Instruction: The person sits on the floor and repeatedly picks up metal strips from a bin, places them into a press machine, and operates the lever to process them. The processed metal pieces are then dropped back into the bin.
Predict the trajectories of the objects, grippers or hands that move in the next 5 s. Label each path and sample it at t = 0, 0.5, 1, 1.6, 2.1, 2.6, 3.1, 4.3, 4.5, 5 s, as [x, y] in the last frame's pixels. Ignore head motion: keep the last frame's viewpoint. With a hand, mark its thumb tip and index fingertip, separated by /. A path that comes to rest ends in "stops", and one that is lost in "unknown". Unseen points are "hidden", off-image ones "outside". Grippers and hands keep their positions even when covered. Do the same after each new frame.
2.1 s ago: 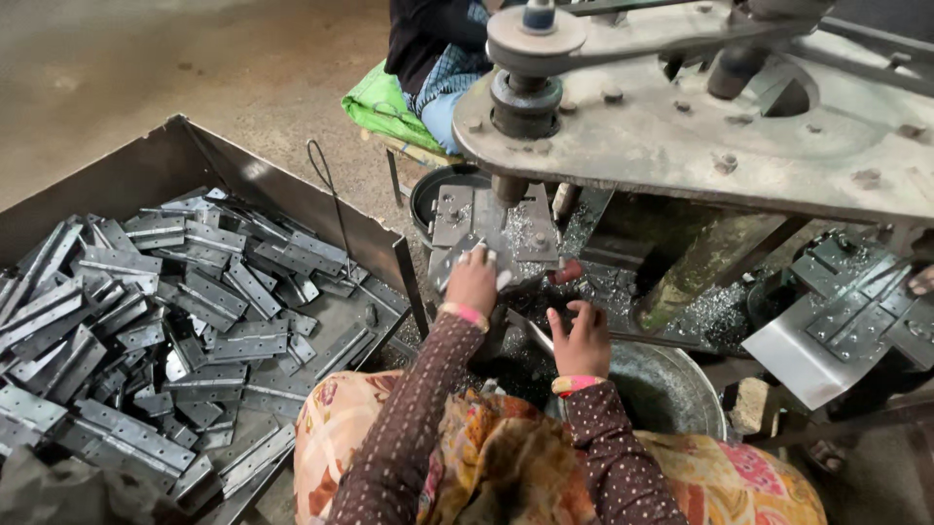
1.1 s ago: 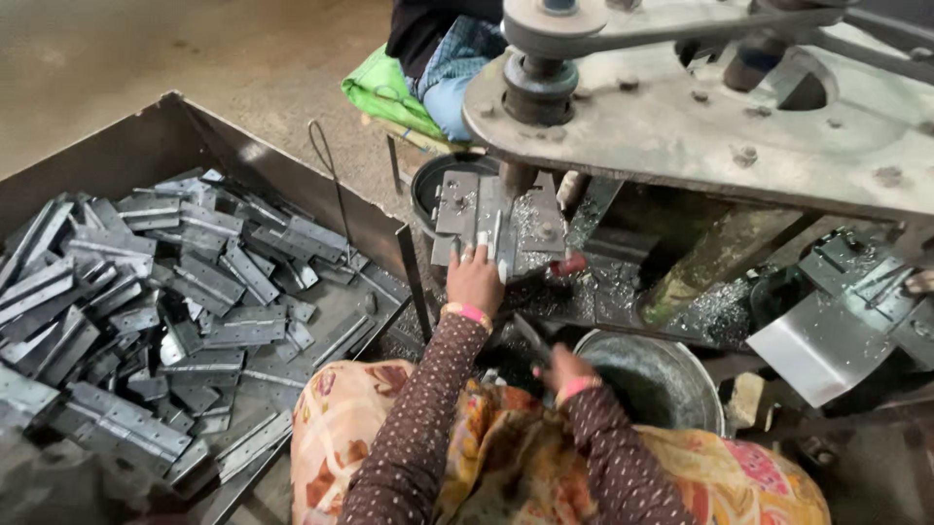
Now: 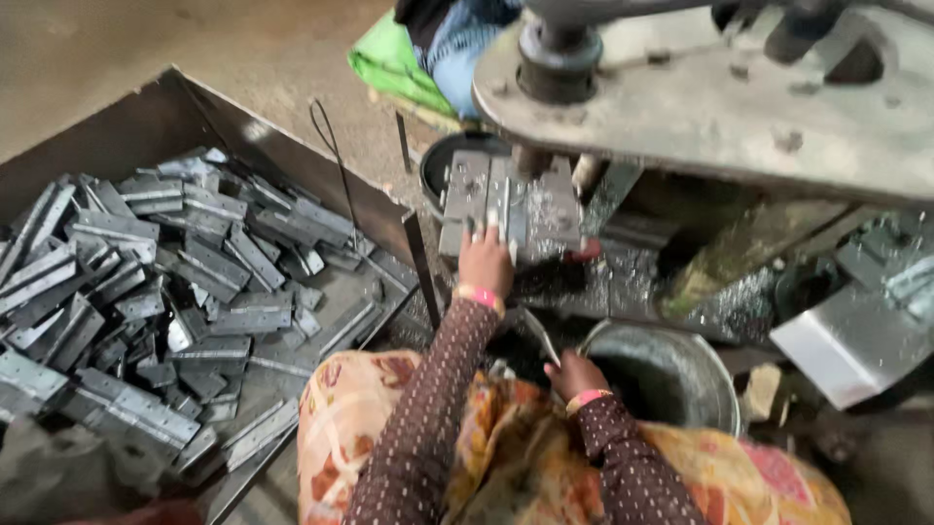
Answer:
metal press lever: [544, 341] [541, 332] [541, 349] [567, 328] [567, 325] [545, 333] [548, 339] [539, 336] [542, 326] [545, 337]
steel hinge: [505, 209] [505, 186] [500, 182] [498, 182] [498, 182] [498, 182] [498, 182] [498, 182] hidden hidden
steel hinge: hidden hidden hidden hidden [277, 315] [301, 306] [493, 242] [504, 213] [502, 205] [505, 204]
left hand: [504, 245]/[499, 246] [503, 242]/[502, 244] [504, 232]/[502, 233] [279, 284]/[276, 280] [277, 320]/[270, 302] [305, 305]/[295, 292] [498, 269]/[484, 272] [508, 246]/[501, 245] [507, 242]/[502, 239] [508, 235]/[500, 238]
right hand: [545, 360]/[562, 357] [543, 363]/[554, 361] [543, 364]/[558, 367] [567, 360]/[590, 347] [570, 359]/[597, 350] [554, 364]/[574, 358] [552, 365]/[573, 357] [547, 365]/[571, 362] [548, 359]/[568, 352] [551, 358]/[568, 367]

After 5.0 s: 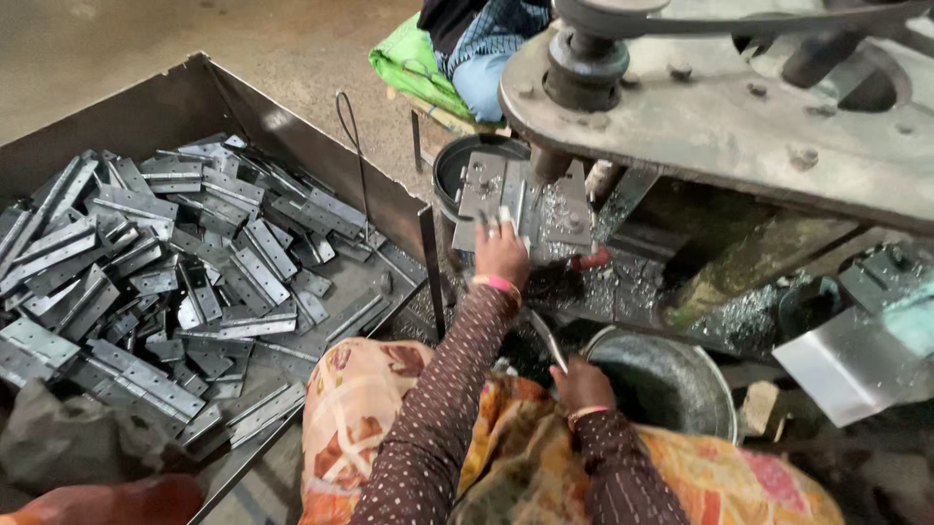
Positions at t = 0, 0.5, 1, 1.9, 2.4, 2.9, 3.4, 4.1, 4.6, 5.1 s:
metal press lever: [550, 343] [545, 327] [549, 321] [559, 323] [553, 320] [544, 331] [550, 312] [545, 343] [547, 328] [566, 341]
steel hinge: [518, 209] [516, 194] [517, 188] [542, 268] [509, 241] [520, 222] [518, 211] [518, 190] stops
left hand: [520, 239]/[511, 242] [521, 235]/[515, 231] [518, 236]/[508, 240] [522, 282]/[523, 267] [502, 256]/[492, 236] [521, 247]/[512, 247] [517, 246]/[511, 244] [520, 237]/[516, 238] [512, 236]/[509, 235] [445, 240]/[444, 224]
right hand: [555, 363]/[572, 374] [552, 354]/[569, 361] [552, 354]/[574, 362] [574, 307]/[596, 306] [570, 312]/[588, 316] [544, 346]/[577, 337] [553, 339]/[575, 331] [546, 364]/[565, 365] [548, 353]/[571, 358] [566, 368]/[587, 360]

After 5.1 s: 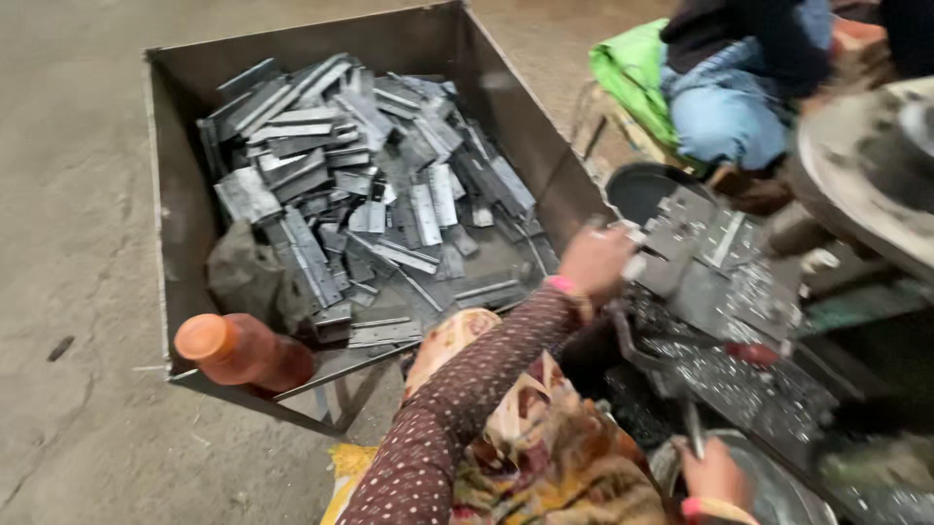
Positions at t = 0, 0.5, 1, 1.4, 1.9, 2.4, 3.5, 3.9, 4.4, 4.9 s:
metal press lever: [689, 416] [702, 413] [687, 413] [674, 411] [674, 413] [689, 394] [696, 383] [677, 406] [662, 408] [671, 414]
steel hinge: hidden [410, 202] [530, 206] [682, 296] [715, 290] [720, 287] [723, 265] [727, 257] [730, 250] [741, 236]
left hand: [630, 257]/[637, 241] [431, 218]/[408, 208] [528, 220]/[521, 182] [662, 330]/[655, 313] [708, 312]/[699, 307] [703, 319]/[693, 315] [700, 307]/[693, 298] [692, 308]/[688, 307] [699, 302]/[695, 293] [710, 278]/[703, 274]
right hand: [676, 441]/[701, 447] [687, 449]/[712, 458] [676, 439]/[701, 458] [671, 447]/[693, 452] [667, 440]/[692, 453] [682, 427]/[700, 440] [683, 415]/[705, 431] [664, 430]/[683, 453] [656, 432]/[672, 441] [663, 438]/[686, 448]

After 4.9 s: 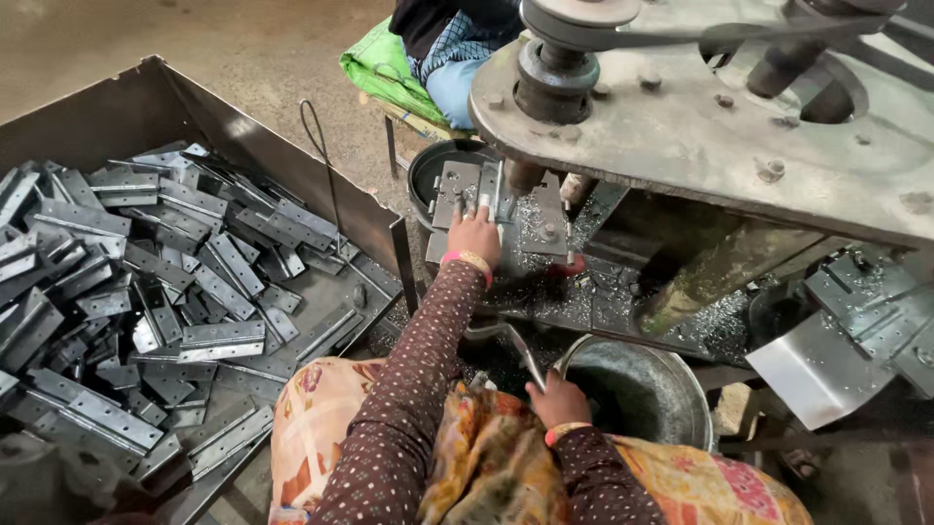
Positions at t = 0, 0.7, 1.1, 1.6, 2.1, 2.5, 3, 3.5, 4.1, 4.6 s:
metal press lever: [527, 357] [538, 334] [531, 330] [538, 337] [530, 337] [527, 352] [525, 355] [527, 358] [552, 342] [566, 339]
steel hinge: [496, 190] [518, 281] [478, 256] [502, 240] [495, 241] [494, 218] [493, 206] [492, 190] [494, 205] [494, 205]
left hand: [492, 234]/[488, 233] [507, 305]/[505, 284] [505, 258]/[507, 242] [504, 265]/[494, 263] [491, 269]/[486, 263] [490, 260]/[488, 258] [494, 257]/[491, 256] [491, 243]/[488, 240] [284, 280]/[264, 289] [226, 327]/[237, 318]
right hand: [529, 381]/[551, 378] [551, 326]/[577, 320] [548, 329]/[571, 328] [535, 349]/[558, 348] [534, 369]/[553, 354] [531, 382]/[547, 381] [526, 380]/[541, 381] [529, 383]/[545, 386] [558, 376]/[583, 368] [569, 369]/[593, 363]

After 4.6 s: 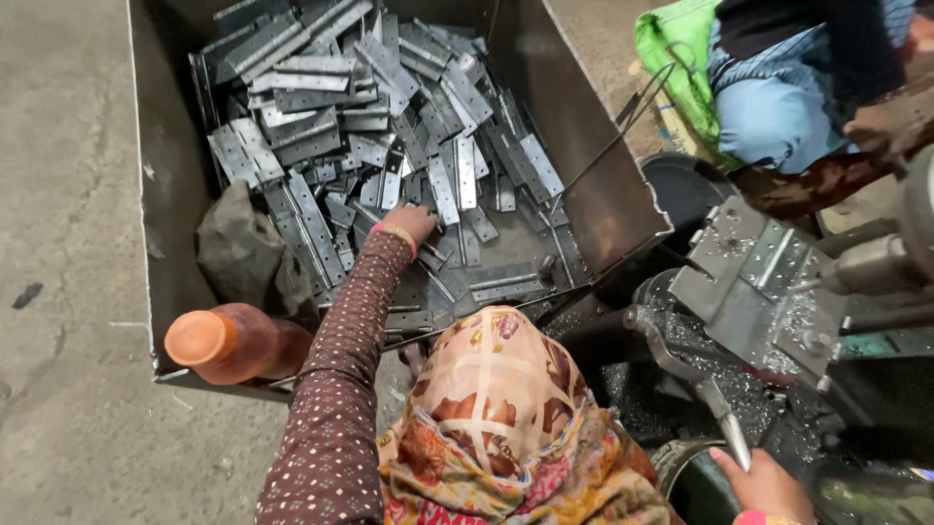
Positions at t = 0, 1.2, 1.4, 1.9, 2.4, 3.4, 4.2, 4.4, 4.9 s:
metal press lever: [725, 420] [704, 420] [698, 417] [697, 422] [705, 402] [680, 411] [697, 402] [683, 410] [700, 396]
steel hinge: [423, 245] [726, 273] [749, 331] [751, 341] [749, 314] [762, 300] [761, 278] [773, 260] [779, 254]
left hand: [425, 226]/[433, 222] [667, 262]/[696, 250] [714, 343]/[692, 329] [758, 377]/[711, 337] [747, 352]/[707, 322] [718, 328]/[707, 319] [720, 313]/[716, 302] [731, 301]/[722, 292] [726, 293]/[717, 289]
right hand: [716, 452]/[740, 460] [692, 448]/[719, 463] [688, 451]/[711, 462] [684, 449]/[709, 455] [697, 438]/[720, 443] [671, 444]/[680, 461] [688, 434]/[708, 442] [670, 438]/[687, 452] [689, 426]/[710, 440]

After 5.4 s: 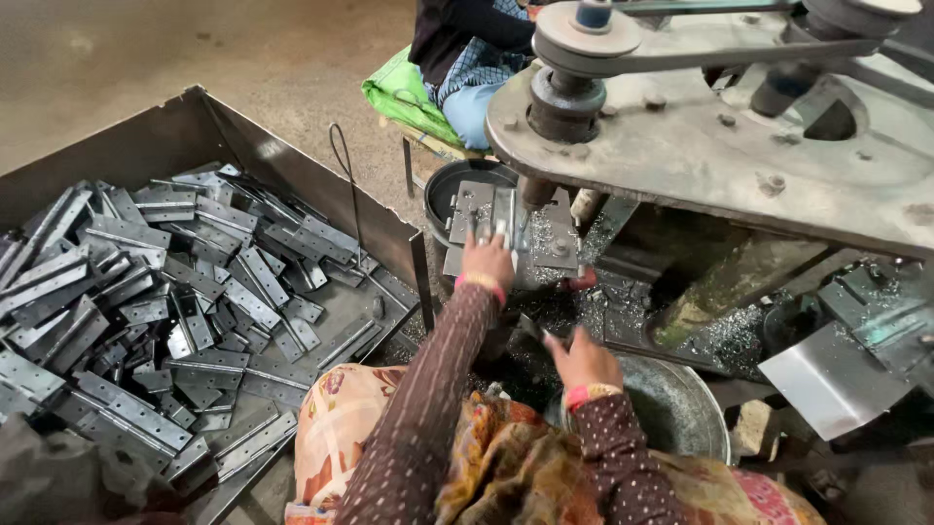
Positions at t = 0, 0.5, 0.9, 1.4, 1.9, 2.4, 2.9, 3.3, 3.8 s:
metal press lever: [536, 332] [545, 339] [547, 337] [540, 332] [545, 345] [542, 358] [542, 353] [537, 362] [545, 335]
steel hinge: [508, 220] [511, 279] [495, 253] [512, 244] [513, 242] [510, 231] [513, 210] stops
left hand: [507, 271]/[503, 266] [525, 288]/[522, 272] [495, 271]/[498, 245] [531, 268]/[508, 260] [517, 268]/[505, 263] [517, 263]/[504, 254] [512, 260]/[510, 260] [508, 255]/[505, 254] [509, 246]/[503, 246]
right hand: [551, 346]/[575, 354] [569, 320]/[598, 313] [572, 317]/[592, 317] [556, 327]/[580, 329] [551, 375]/[565, 366] [543, 380]/[560, 378] [540, 388]/[555, 387] [537, 383]/[562, 388] [548, 364]/[570, 359]

